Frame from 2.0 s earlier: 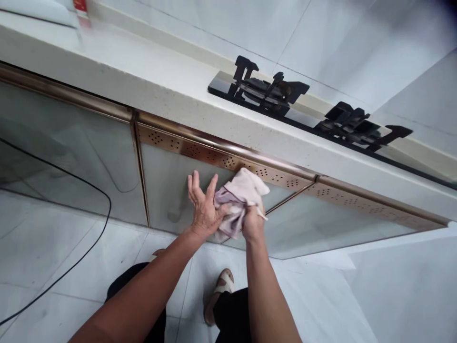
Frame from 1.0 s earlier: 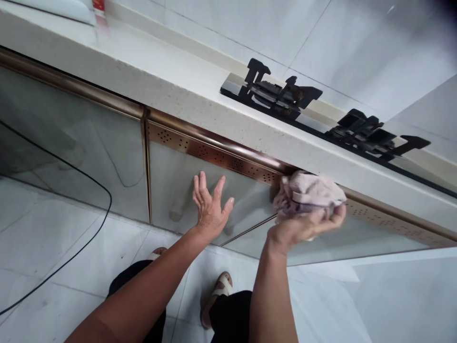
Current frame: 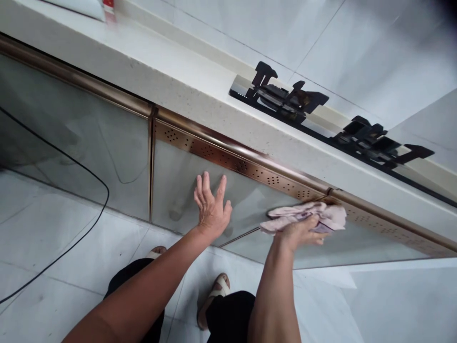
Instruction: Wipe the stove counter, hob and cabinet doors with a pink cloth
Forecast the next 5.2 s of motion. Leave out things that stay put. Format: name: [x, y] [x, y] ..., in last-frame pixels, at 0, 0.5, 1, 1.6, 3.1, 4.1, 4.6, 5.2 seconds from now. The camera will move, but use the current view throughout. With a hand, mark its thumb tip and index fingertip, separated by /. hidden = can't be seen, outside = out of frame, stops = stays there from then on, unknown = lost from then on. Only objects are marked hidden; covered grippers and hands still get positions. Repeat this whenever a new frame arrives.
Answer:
pink cloth: [306, 217] [245, 186] [322, 211] [302, 201] [246, 200] [257, 191] [263, 186] [179, 151]
right hand: [313, 218]/[326, 223] [235, 190]/[245, 174] [325, 212]/[357, 218] [298, 204]/[329, 196] [232, 202]/[243, 189] [284, 199]/[311, 197] [278, 199]/[309, 198] [278, 199]/[309, 199]

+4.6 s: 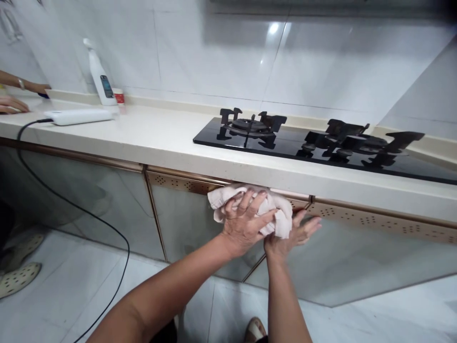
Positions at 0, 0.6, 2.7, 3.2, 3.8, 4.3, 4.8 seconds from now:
pink cloth: [251, 207] [171, 192] [169, 219] [175, 247] [202, 234] [214, 219] [216, 259]
left hand: [267, 227]/[275, 211] [190, 200]/[162, 186] [170, 215]/[166, 212] [175, 225]/[173, 226] [187, 226]/[192, 221] [227, 224]/[221, 213] [227, 267]/[234, 267]

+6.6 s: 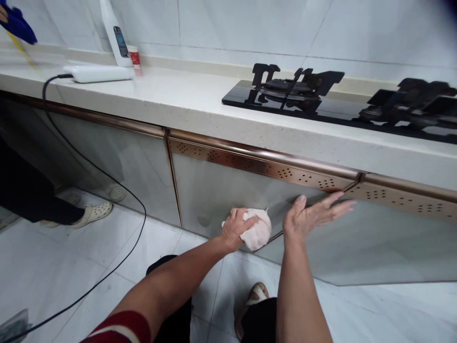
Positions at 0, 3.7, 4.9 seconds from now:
pink cloth: [253, 228] [354, 206] [257, 173]
left hand: [254, 229]/[259, 221] [230, 194]/[227, 180] [236, 127]/[233, 113]
right hand: [300, 197]/[339, 193] [332, 210]/[391, 206] [254, 179]/[246, 170]

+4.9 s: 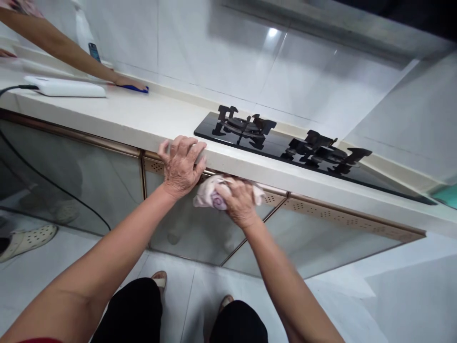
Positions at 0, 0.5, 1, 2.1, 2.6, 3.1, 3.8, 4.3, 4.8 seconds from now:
pink cloth: [223, 192] [421, 270] [428, 196] [238, 157] [426, 195] [325, 171] [234, 154] [226, 149] [114, 115]
left hand: [206, 157]/[204, 146] [207, 156]/[203, 145] [206, 156]/[205, 145] [198, 154]/[203, 144] [200, 156]/[203, 146] [203, 155]/[205, 147] [234, 152]/[233, 129] [251, 166]/[240, 156] [131, 117]/[122, 110]
right hand: [221, 197]/[215, 189] [429, 249]/[439, 242] [418, 191]/[443, 197] [236, 173]/[250, 160] [425, 196]/outside [296, 160]/[308, 160] [305, 133]/[289, 136] [292, 163]/[285, 159] [291, 166]/[286, 160]

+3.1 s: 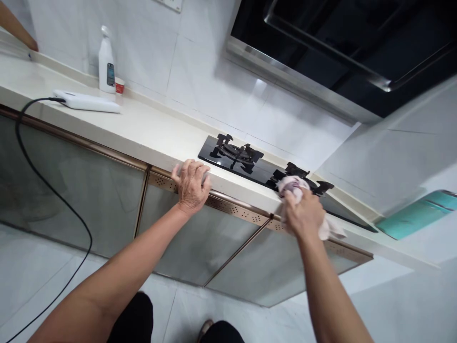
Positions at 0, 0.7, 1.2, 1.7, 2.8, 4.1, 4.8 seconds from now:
pink cloth: [301, 200] [234, 180] [226, 173] [132, 133] [265, 200] [245, 192] [199, 153]
left hand: [207, 177]/[209, 170] [234, 179]/[235, 160] [246, 191]/[236, 180] [147, 137]/[139, 129] [259, 202]/[270, 188] [243, 200]/[255, 185] [202, 146]/[202, 136]
right hand: [280, 188]/[289, 189] [288, 170]/[275, 169] [277, 191]/[272, 186] [276, 193]/[272, 187] [281, 193]/[273, 187] [276, 191]/[271, 186] [276, 189]/[271, 186]

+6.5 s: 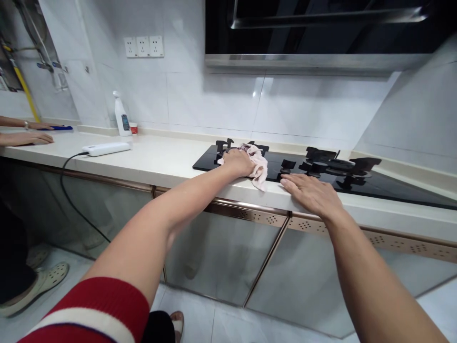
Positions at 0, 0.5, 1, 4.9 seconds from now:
pink cloth: [250, 162] [269, 176] [262, 170] [351, 174]
left hand: [255, 163]/[240, 155] [263, 175]/[262, 164] [204, 167]/[198, 165] [202, 164]/[198, 161]
right hand: [282, 180]/[280, 178] [296, 166]/[300, 161] [249, 160]/[256, 160] [325, 172]/[335, 171]

